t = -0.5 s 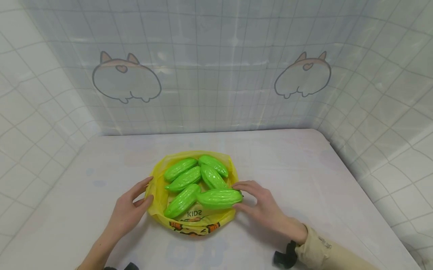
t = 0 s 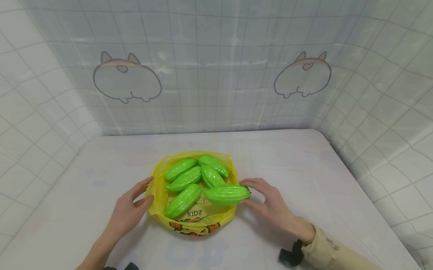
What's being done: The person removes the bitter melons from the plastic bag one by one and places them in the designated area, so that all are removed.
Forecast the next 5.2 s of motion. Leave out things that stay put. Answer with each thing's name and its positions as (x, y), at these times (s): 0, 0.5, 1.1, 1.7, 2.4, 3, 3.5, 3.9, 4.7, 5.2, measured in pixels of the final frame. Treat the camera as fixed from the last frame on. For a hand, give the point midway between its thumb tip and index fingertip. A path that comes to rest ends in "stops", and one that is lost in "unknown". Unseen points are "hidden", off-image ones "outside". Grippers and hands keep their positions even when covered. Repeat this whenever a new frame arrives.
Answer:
green bitter melon: (227, 195) (235, 190) (244, 185) (252, 178) (259, 173) (263, 171) (266, 168) stops
right hand: (236, 195) (243, 190) (252, 185) (261, 180) (268, 175) (271, 172) (273, 169) stops

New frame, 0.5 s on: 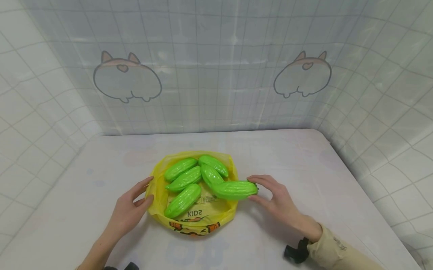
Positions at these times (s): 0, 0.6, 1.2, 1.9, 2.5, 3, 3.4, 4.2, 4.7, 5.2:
green bitter melon: (235, 190) (244, 184) (253, 177) (260, 173) (263, 170) (266, 168) stops
right hand: (244, 190) (252, 185) (262, 180) (268, 175) (271, 172) (274, 169) stops

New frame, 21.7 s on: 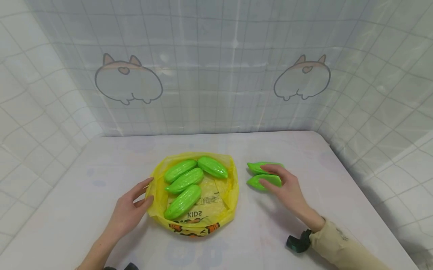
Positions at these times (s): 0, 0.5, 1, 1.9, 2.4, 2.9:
right hand: (256, 175) (243, 177) (230, 178) (220, 174) (217, 172) (217, 171)

